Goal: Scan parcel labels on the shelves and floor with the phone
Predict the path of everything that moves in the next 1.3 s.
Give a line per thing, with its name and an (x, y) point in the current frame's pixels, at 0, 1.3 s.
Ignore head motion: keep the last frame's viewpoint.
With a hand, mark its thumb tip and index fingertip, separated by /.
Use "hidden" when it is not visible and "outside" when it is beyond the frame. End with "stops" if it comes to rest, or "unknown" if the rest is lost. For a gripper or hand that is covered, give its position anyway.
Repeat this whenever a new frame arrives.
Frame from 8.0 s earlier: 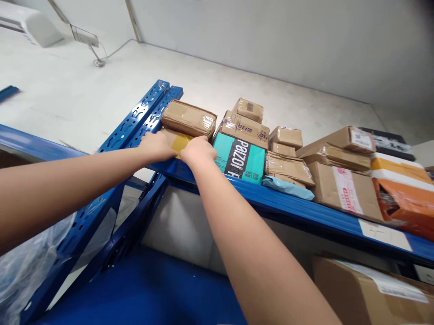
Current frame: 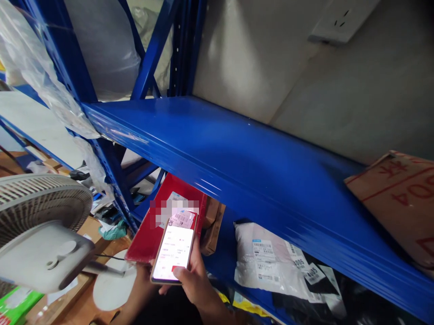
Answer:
smartphone: (174, 247) (208, 247)
left hand: (165, 267)/(153, 251) (146, 258)/(117, 241)
right hand: (172, 268)/(187, 227) (204, 262)/(218, 234)

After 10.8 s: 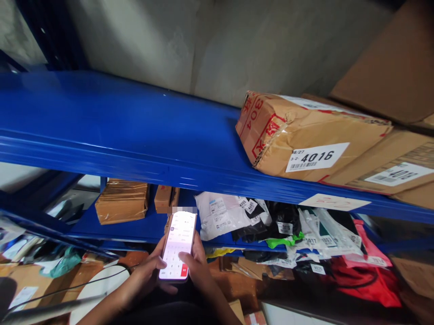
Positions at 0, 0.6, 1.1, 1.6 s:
right hand: (179, 253)/(182, 229) (180, 242)/(184, 231) (177, 258)/(186, 233) (188, 257)/(186, 232)

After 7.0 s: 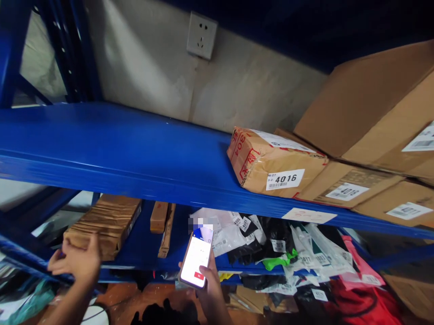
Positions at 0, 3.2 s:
smartphone: (197, 255) (161, 254)
left hand: (102, 226)/(84, 221) (151, 263)/(142, 251)
right hand: (200, 266)/(204, 242) (160, 272)/(170, 237)

